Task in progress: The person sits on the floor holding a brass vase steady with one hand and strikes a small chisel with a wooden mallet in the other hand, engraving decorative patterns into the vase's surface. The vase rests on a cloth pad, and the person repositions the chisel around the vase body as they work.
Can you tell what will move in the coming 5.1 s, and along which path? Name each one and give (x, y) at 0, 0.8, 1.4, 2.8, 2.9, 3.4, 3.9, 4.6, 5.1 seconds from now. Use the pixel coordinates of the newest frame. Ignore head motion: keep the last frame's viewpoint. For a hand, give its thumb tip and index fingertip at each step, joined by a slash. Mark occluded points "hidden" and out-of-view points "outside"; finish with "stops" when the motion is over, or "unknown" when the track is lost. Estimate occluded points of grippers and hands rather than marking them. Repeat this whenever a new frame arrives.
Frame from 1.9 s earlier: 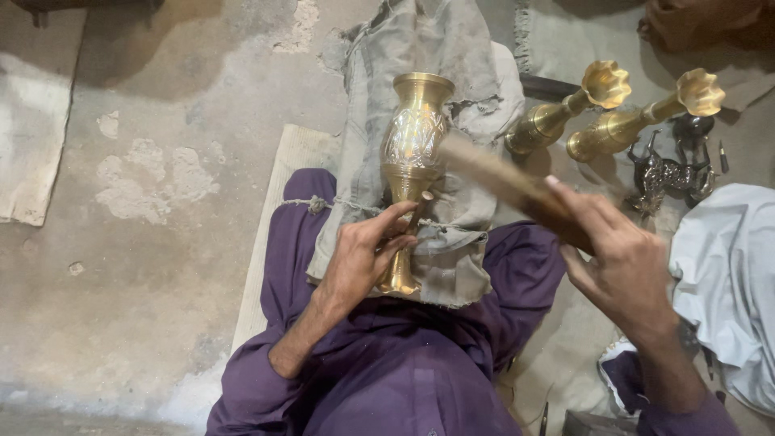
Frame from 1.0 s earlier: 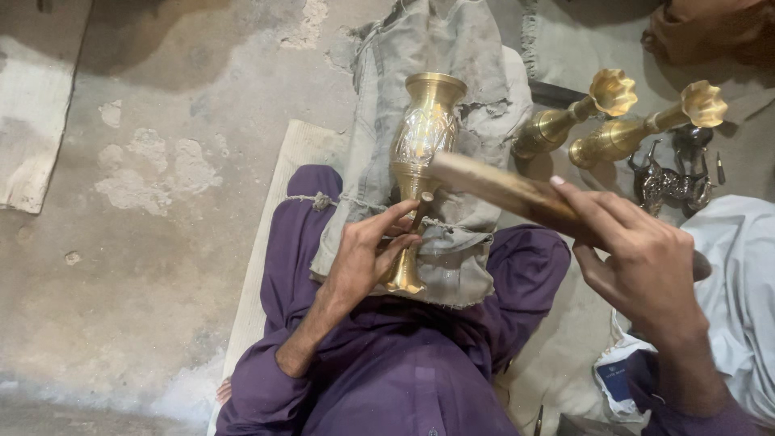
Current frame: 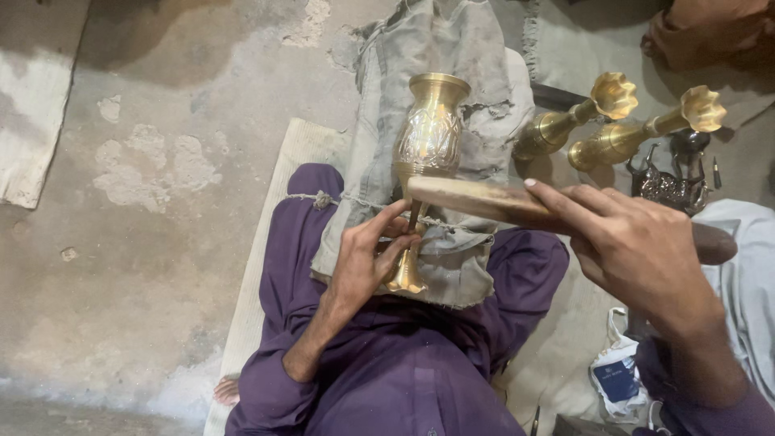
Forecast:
flat wooden mallet: (551, 211) (544, 194) (552, 200) (535, 175) (542, 194) (535, 187) (531, 169) stops
right hand: (564, 232)/(542, 179) (566, 224)/(543, 170) (568, 217)/(544, 163) (570, 215)/(536, 160) (564, 213)/(531, 164) (569, 214)/(536, 162) (565, 209)/(534, 152) (564, 206)/(528, 158) (560, 199)/(527, 153)

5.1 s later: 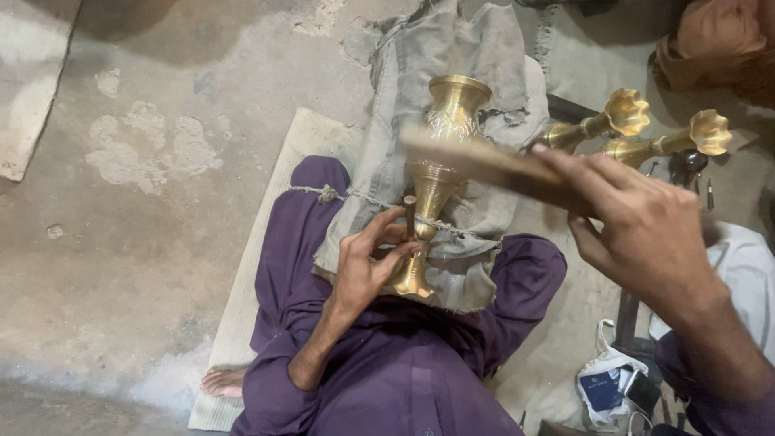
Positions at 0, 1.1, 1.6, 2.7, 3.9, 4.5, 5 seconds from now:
flat wooden mallet: (539, 178) (525, 162) (522, 166) (519, 158) (538, 186) (524, 159) (533, 175)
right hand: (569, 211)/(540, 163) (565, 211)/(543, 155) (562, 206)/(533, 159) (557, 201)/(531, 151) (563, 196)/(524, 158) (564, 192)/(531, 149) (556, 190)/(516, 150)

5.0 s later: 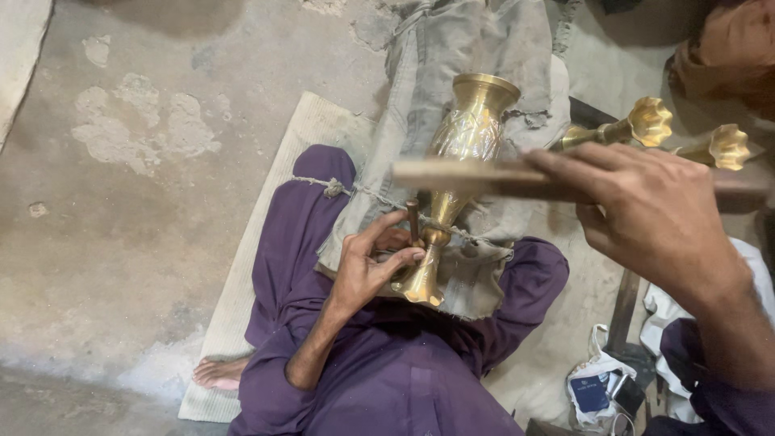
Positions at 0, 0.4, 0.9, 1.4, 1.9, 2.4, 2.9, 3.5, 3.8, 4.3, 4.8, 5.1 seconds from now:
flat wooden mallet: (551, 182) (537, 171) (530, 153) (544, 179) (542, 184) (536, 176) (522, 148) (541, 189) (539, 182) (516, 144) (535, 170) (538, 192)
right hand: (573, 199)/(536, 154) (574, 196)/(540, 153) (575, 189)/(535, 150) (573, 182)/(532, 150) (579, 193)/(537, 149) (570, 184)/(533, 159) (580, 192)/(534, 141) (578, 195)/(528, 158) (578, 187)/(527, 156) (566, 186)/(525, 143) (581, 193)/(535, 158) (577, 200)/(528, 168)

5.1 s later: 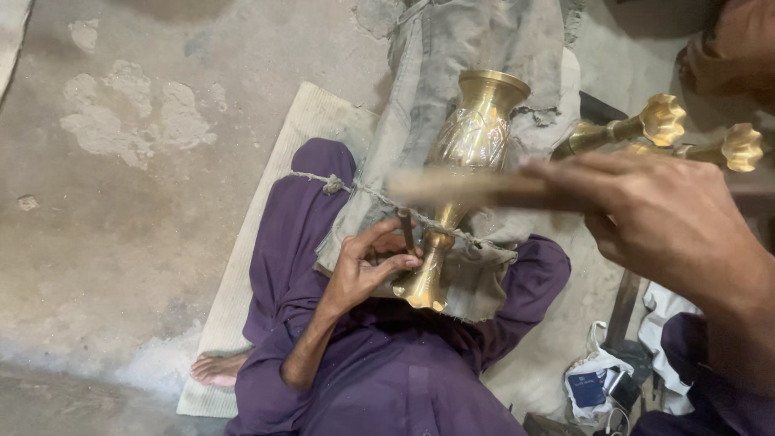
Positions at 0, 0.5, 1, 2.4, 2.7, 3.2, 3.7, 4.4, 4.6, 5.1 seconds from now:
flat wooden mallet: (545, 193) (579, 221) (476, 343) (464, 337) (464, 336) (526, 304) (506, 278) stops
small metal chisel: (408, 233) (330, 208) (296, 214) (429, 227) (445, 237) stops
left hand: (411, 262)/(411, 223) (351, 226)/(332, 196) (318, 228)/(293, 202) (421, 256)/(433, 205) (431, 257)/(455, 221) (428, 257)/(456, 231) (427, 256)/(456, 228) (424, 256)/(452, 227) (426, 256)/(453, 228) (422, 265)/(451, 228)
right hand: (585, 201)/(536, 167) (570, 261)/(577, 225) (468, 322)/(482, 308) (467, 319)/(486, 303) (449, 328)/(470, 303) (488, 314)/(508, 295) (488, 306)/(507, 286) (500, 308)/(514, 281) (497, 308)/(523, 275) (504, 307)/(525, 265)

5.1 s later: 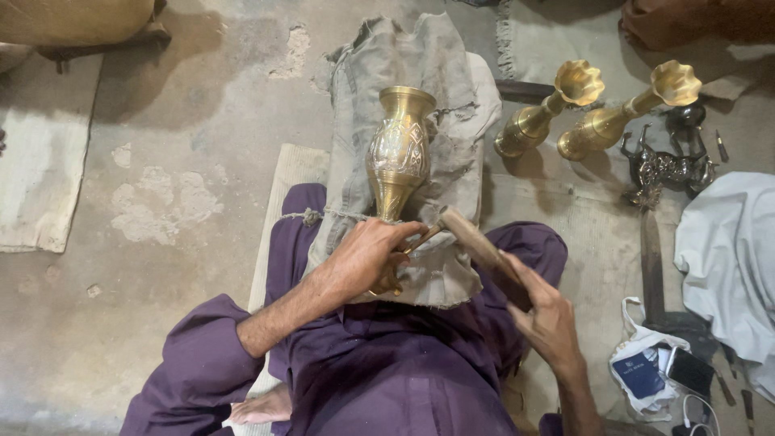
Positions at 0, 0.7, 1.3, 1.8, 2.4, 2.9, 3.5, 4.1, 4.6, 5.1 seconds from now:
flat wooden mallet: (499, 265) (508, 264) (519, 255) (520, 252) (521, 250) (528, 245) (530, 243) (501, 253) (524, 245) (515, 246)
right hand: (508, 298)/(514, 251) (512, 295)/(517, 248) (522, 292)/(527, 240) (524, 290)/(525, 237) (527, 292)/(524, 236) (521, 284)/(525, 232) (532, 287)/(533, 229) (528, 288)/(521, 232) (534, 288)/(535, 229) (530, 286)/(523, 230)

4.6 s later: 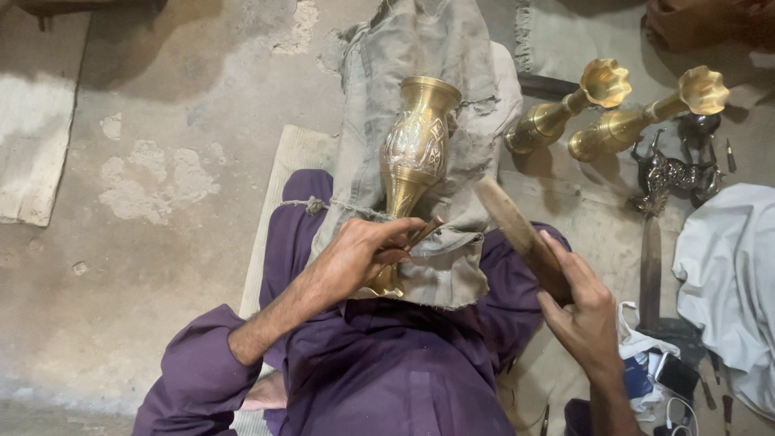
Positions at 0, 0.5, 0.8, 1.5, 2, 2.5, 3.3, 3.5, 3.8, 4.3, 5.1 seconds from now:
flat wooden mallet: (533, 248) (523, 249) (538, 241) (534, 243) (517, 250) (520, 247) (525, 243) (539, 237) (534, 236) (545, 232) (547, 233)
right hand: (539, 292)/(546, 233) (534, 289)/(533, 233) (530, 286)/(536, 232) (535, 287)/(535, 231) (534, 292)/(530, 235) (541, 292)/(537, 234) (540, 285)/(546, 225) (545, 281)/(555, 221) (540, 284)/(534, 223) (538, 281)/(543, 224) (549, 281)/(551, 220)

